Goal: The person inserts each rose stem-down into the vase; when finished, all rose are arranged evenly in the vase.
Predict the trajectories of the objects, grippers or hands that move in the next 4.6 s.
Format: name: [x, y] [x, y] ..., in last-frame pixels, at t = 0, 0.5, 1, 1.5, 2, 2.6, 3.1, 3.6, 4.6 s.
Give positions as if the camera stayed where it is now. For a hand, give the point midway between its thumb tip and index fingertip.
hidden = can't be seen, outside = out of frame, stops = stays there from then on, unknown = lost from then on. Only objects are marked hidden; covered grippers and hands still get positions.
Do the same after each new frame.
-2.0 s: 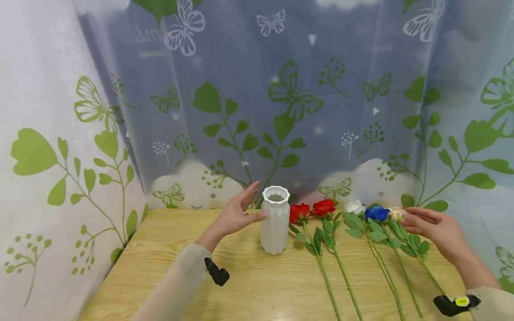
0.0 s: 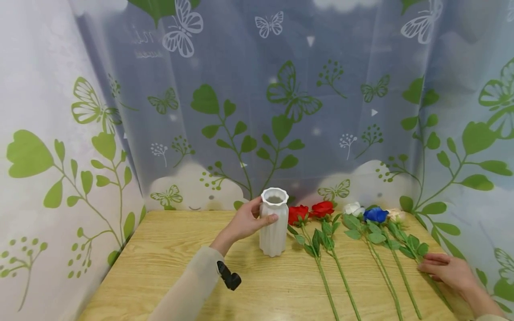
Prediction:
peach rose: [395, 216] [397, 217] [403, 203] [417, 181] [388, 163] [370, 146] [348, 131] [337, 117] [340, 128]
right hand: [411, 255] [409, 259] [414, 244] [405, 223] [383, 209] [361, 196] [338, 183] [320, 170] [302, 168]

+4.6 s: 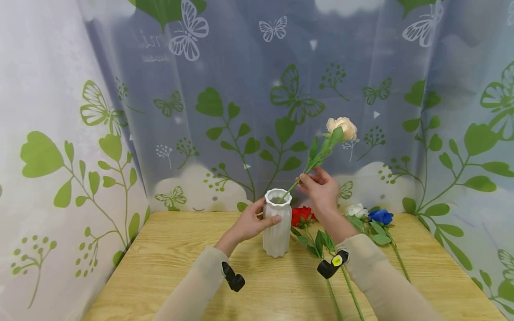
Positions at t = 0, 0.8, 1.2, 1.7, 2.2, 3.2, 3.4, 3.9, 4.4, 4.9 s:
peach rose: [342, 129] [297, 124] [292, 133] [289, 169] stops
right hand: [305, 169] [289, 181] [285, 188] [290, 191] [324, 190] [387, 216] [393, 224] [399, 238] [395, 248] [394, 250]

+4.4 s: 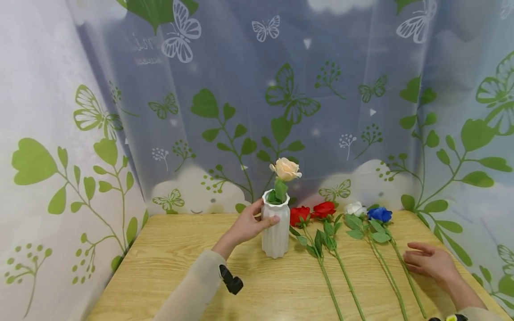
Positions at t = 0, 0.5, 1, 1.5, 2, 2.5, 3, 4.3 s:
blue rose: [380, 215] [386, 215] [393, 215] [391, 199] [386, 180] [387, 161] [390, 141] [349, 126]
right hand: [394, 246] [394, 248] [391, 248] [390, 237] [377, 221] [365, 202] [349, 183] [306, 176]

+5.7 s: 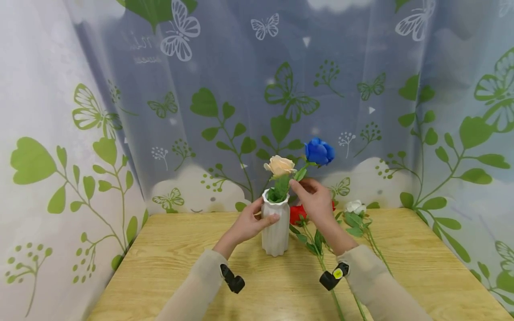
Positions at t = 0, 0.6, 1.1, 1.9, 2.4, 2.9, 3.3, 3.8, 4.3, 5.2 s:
blue rose: [319, 152] [302, 151] [294, 162] [299, 163] stops
right hand: [290, 181] [290, 180] [285, 190] [288, 182] [286, 186] [289, 185] [313, 183] [348, 193] [365, 212] [372, 239]

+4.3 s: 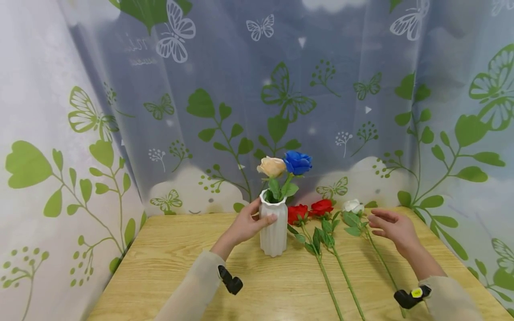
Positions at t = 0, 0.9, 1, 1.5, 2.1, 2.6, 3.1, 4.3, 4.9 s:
white rose: [353, 206] [353, 206] [353, 206] [353, 208] [354, 203] [352, 179] [364, 156] [404, 157] [390, 140]
right hand: [363, 211] [370, 239] [370, 240] [365, 244] [364, 243] [359, 222] [353, 206] [341, 176] [323, 171]

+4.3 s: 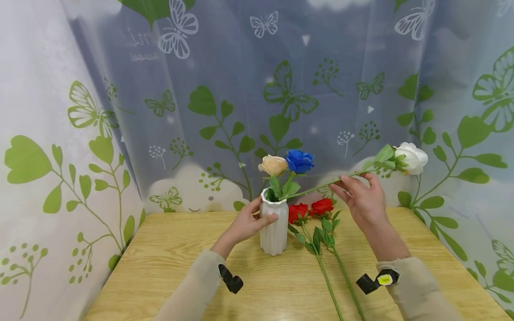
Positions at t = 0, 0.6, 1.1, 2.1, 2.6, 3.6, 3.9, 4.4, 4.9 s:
white rose: [410, 158] [397, 140] [367, 139] [359, 148] [363, 147] [312, 157] [314, 158] [310, 164] [310, 164]
right hand: [343, 176] [325, 171] [304, 177] [299, 180] [307, 173] [285, 193] [286, 187] stops

